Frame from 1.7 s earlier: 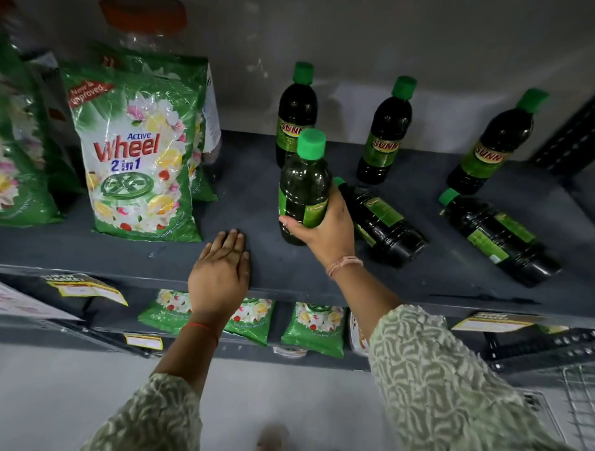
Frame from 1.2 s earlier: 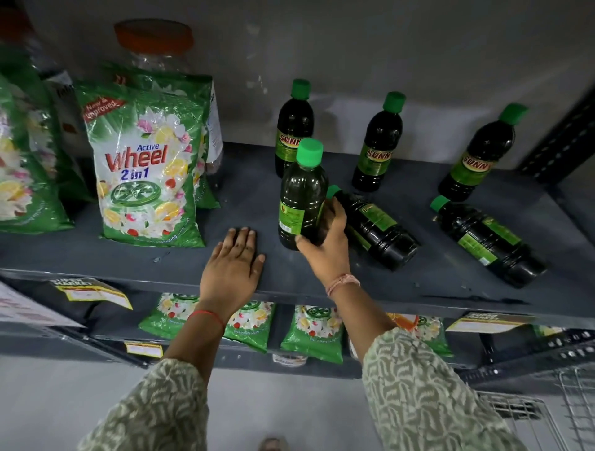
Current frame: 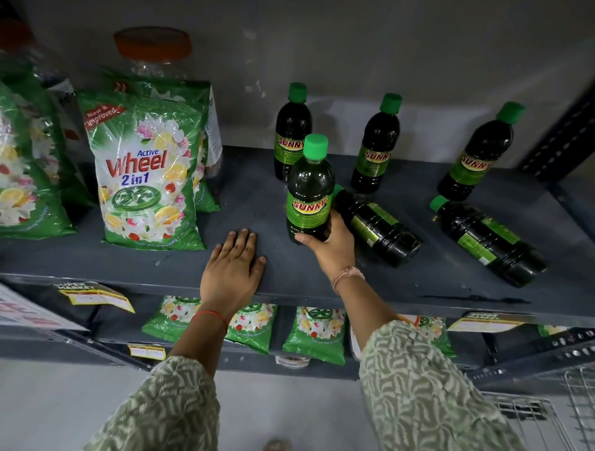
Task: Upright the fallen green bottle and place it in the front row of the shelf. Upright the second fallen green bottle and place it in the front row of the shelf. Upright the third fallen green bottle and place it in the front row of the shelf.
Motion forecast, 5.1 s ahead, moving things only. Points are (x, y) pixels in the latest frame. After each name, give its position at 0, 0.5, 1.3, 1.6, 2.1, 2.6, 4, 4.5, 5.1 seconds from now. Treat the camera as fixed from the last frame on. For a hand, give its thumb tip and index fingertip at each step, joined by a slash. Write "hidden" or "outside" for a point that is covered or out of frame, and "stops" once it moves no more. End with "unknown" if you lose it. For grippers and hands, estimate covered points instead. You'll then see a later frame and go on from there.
dark Sunny bottle with green cap: (310, 192) (324, 233) (323, 239) stops
dark Sunny bottle with green cap: (378, 227) (378, 227) (361, 205) (383, 194) (373, 191) (375, 194) (392, 246) stops
dark Sunny bottle with green cap: (489, 242) (489, 242) (489, 242) (489, 242) (489, 242) (489, 242) (483, 240) (462, 201) (464, 199)
left hand: (261, 256)/(251, 230) (260, 254)/(250, 229) (279, 247)/(267, 223) (278, 246)/(267, 223) (278, 248)/(268, 223) (277, 247)/(268, 223) (281, 260)/(273, 235) stops
right hand: (294, 236)/(313, 211) (312, 281)/(328, 245) (345, 223)/(374, 210) (350, 222)/(391, 199) (357, 236)/(382, 215) (349, 237)/(380, 213) (454, 260)/(478, 225) (422, 216)/(474, 204) (428, 227)/(472, 207)

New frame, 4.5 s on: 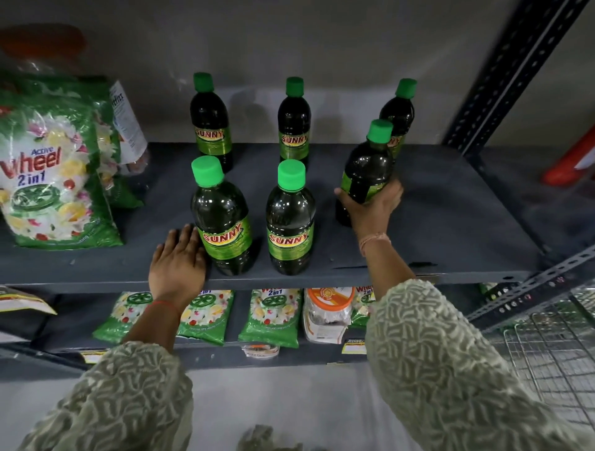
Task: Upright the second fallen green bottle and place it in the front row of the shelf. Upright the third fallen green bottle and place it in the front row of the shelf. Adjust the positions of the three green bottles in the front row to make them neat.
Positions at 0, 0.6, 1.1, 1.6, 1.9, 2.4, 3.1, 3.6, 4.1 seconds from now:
dark Sunny bottle with green cap: (290, 220) (290, 220) (290, 220) (290, 220) (290, 220) (290, 220) (289, 222) (316, 219) (323, 220)
dark Sunny bottle with green cap: (365, 175) (364, 173) (358, 176) (354, 180) (357, 188) (362, 217) (360, 220) (434, 220) (440, 223)
left hand: (199, 248)/(193, 225) (199, 250)/(194, 225) (200, 249)/(194, 226) (200, 247)/(193, 226) (202, 254)/(198, 230) (201, 246)/(195, 223) (316, 275)/(269, 243) (326, 266)/(297, 248) (271, 280)/(219, 270)
right hand: (333, 193)/(382, 178) (334, 202)/(381, 181) (332, 210)/(366, 185) (339, 225)/(364, 194) (332, 232)/(363, 210) (333, 262)/(363, 235) (336, 266)/(369, 234) (402, 265)/(433, 238) (344, 289)/(374, 247)

